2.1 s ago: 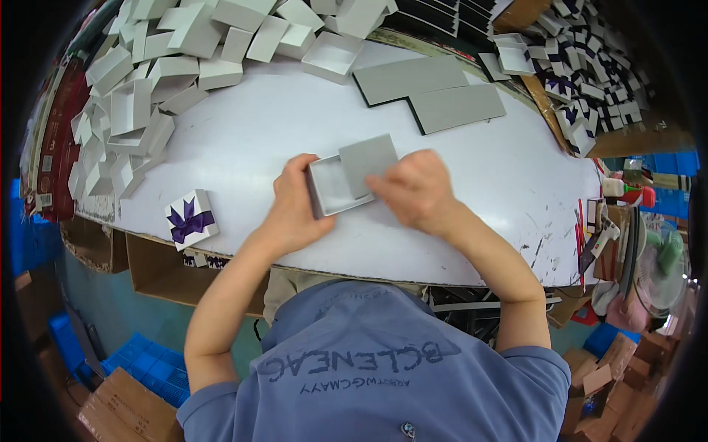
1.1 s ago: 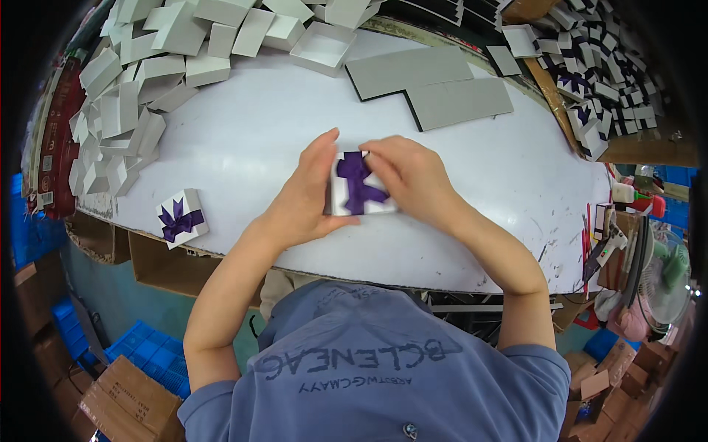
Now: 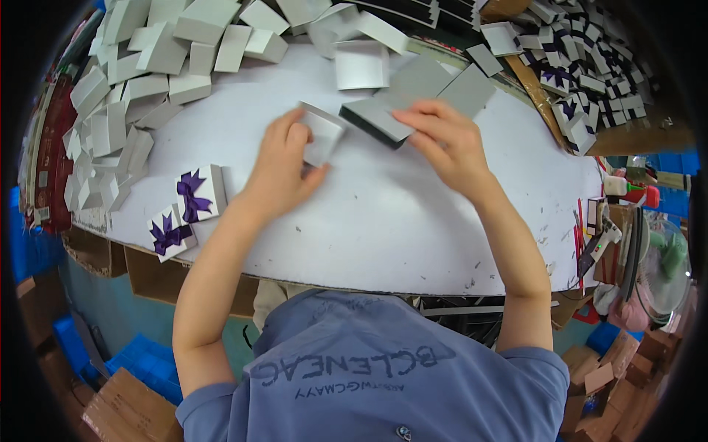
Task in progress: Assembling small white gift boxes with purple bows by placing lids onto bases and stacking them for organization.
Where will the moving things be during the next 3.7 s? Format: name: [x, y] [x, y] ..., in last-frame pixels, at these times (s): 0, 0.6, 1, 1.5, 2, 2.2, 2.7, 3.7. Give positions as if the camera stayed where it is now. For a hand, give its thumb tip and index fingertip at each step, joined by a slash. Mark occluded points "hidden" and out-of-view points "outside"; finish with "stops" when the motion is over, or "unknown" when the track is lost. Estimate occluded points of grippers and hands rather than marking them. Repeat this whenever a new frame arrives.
white box base: [319, 134] [332, 190] [366, 196] [367, 207] hidden hidden hidden hidden
white box base: [362, 64] [362, 64] [362, 64] [362, 64] [362, 64] [352, 91] [395, 202] [396, 210]
white lid with purple bow: hidden hidden [402, 154] [381, 203] [261, 182] stops
grey foam insert: [378, 119] [331, 185] [369, 200] hidden hidden hidden hidden hidden
grey foam insert: hidden hidden hidden [405, 115] [407, 117] [400, 142] [390, 199] hidden
grey foam insert: hidden hidden hidden hidden [426, 85] [398, 94] [391, 107] [391, 107]
left hand: [319, 162]/[306, 128] [329, 234]/[347, 202] [356, 227]/[356, 178] [357, 232]/[363, 165] [336, 167]/[330, 110] [351, 126]/[344, 103] [371, 232]/[382, 173] [380, 231]/[403, 169]
right hand: [399, 145]/[382, 126] [487, 53]/[492, 51] [397, 128]/[389, 124] [369, 180]/[371, 171] [409, 140]/[414, 116] [415, 160]/[403, 144] [400, 223]/[395, 213] [400, 184]/[393, 167]

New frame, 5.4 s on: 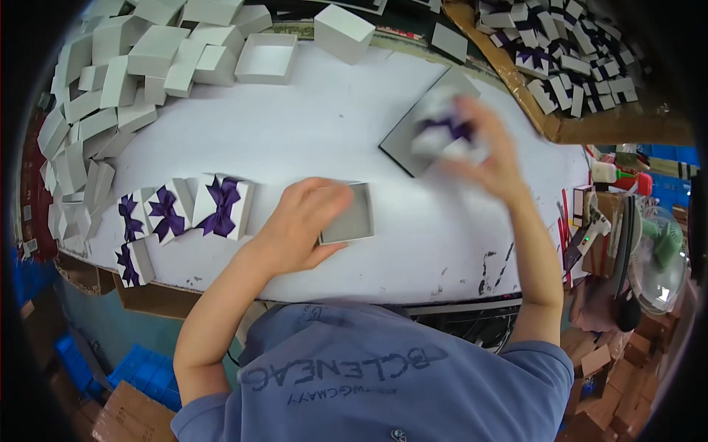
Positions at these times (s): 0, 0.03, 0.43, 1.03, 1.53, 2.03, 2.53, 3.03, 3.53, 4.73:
white box base: [346, 213] [349, 214] [362, 222] hidden hidden hidden hidden hidden hidden hidden
white box base: [267, 59] [267, 59] [267, 59] [268, 63] [363, 193] [340, 190] [363, 199] hidden hidden hidden
white box base: [344, 33] [344, 33] [344, 33] [344, 33] [344, 33] [344, 33] [344, 33] [341, 36] [329, 155] [336, 209]
white lid with purple bow: [445, 129] [414, 159] [363, 213] [151, 198] stops
white lid with purple bow: hidden hidden hidden hidden hidden [533, 58] [366, 193] [225, 165] [193, 156] [193, 156]
grey foam insert: [407, 150] [407, 150] [407, 150] [404, 155] [359, 192] [343, 194] hidden hidden hidden hidden
grey foam insert: [444, 116] [444, 116] [444, 116] [444, 116] [444, 116] [444, 116] [444, 116] [444, 116] [421, 138] [327, 213]
grey foam insert: [458, 84] [458, 84] [458, 84] [458, 84] [458, 84] [458, 84] [458, 84] [458, 84] [450, 97] [313, 145]
left hand: [338, 244]/[353, 199] [343, 243]/[353, 194] [344, 235]/[363, 182] [267, 95]/[267, 75] [347, 242]/[370, 188] [338, 233]/[347, 181] [351, 226]/[371, 162] [243, 193]/[210, 136] [330, 184]/[334, 124] [336, 242]/[333, 197]
right hand: [474, 138]/[495, 96] [438, 173]/[449, 121] [374, 250]/[361, 202] [440, 165]/[418, 143] [411, 173]/[403, 151] [533, 74]/[539, 71] [379, 199]/[385, 153] [351, 69]/[362, 27] [448, 152]/[426, 137] [538, 102]/[559, 98]

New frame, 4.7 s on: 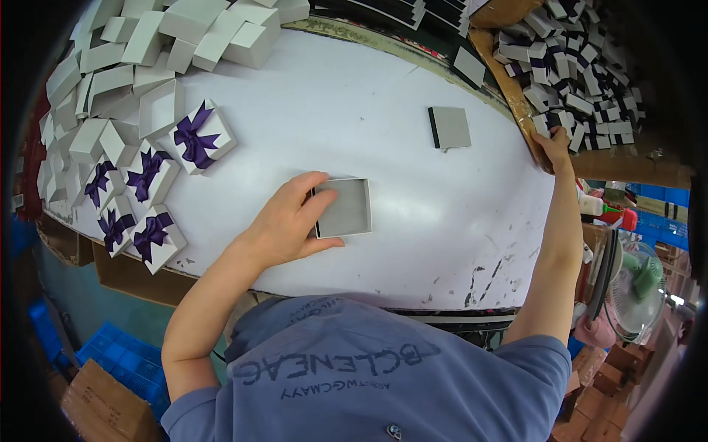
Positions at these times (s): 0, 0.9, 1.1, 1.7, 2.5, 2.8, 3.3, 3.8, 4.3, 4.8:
white box base: [343, 208] [348, 191] [301, 172] [316, 173] hidden hidden hidden hidden hidden hidden
white box base: hidden hidden hidden hidden hidden hidden hidden hidden [209, 93] [285, 200]
white lid with purple bow: [552, 124] [408, 69] [371, 70] [317, 165] [182, 193] [160, 192] [114, 192] stops
grey foam insert: [344, 209] [355, 193] [300, 173] hidden hidden hidden hidden hidden hidden hidden
stack of foam inserts: hidden hidden hidden hidden hidden hidden hidden [399, 75] [398, 108] [398, 108]
grey foam insert: hidden hidden hidden hidden hidden hidden hidden hidden [432, 55] [293, 194]
left hand: [334, 242]/[338, 197] [331, 223]/[330, 160] [305, 207]/[275, 137] [312, 203]/[295, 118] [193, 222]/[160, 175] [148, 155]/[95, 89] unknown
right hand: [532, 131]/[553, 129] [414, 99]/[421, 77] [377, 97]/[378, 88] [328, 196]/[323, 123] [326, 126]/[342, 38] unknown

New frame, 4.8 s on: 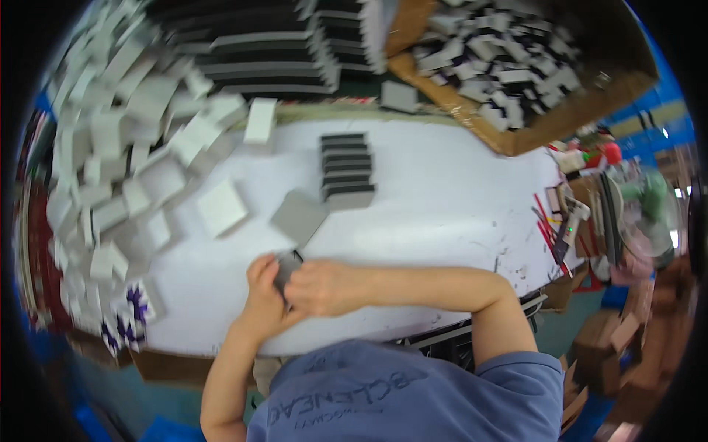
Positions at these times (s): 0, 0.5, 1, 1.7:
white box base: [285, 276] [282, 287] [278, 285] [271, 282]
grey foam insert: [289, 271] [282, 286] [279, 284] [271, 282]
cardboard carton of lids: [509, 66] [515, 55] [543, 130] [545, 131]
left hand: [304, 302]/[275, 265] [292, 318]/[297, 299] [286, 313]/[293, 297] [282, 303]/[283, 284]
right hand: [313, 303]/[305, 297] [552, 121]/[556, 127] [534, 225]/[541, 216] [475, 90]/[472, 71]

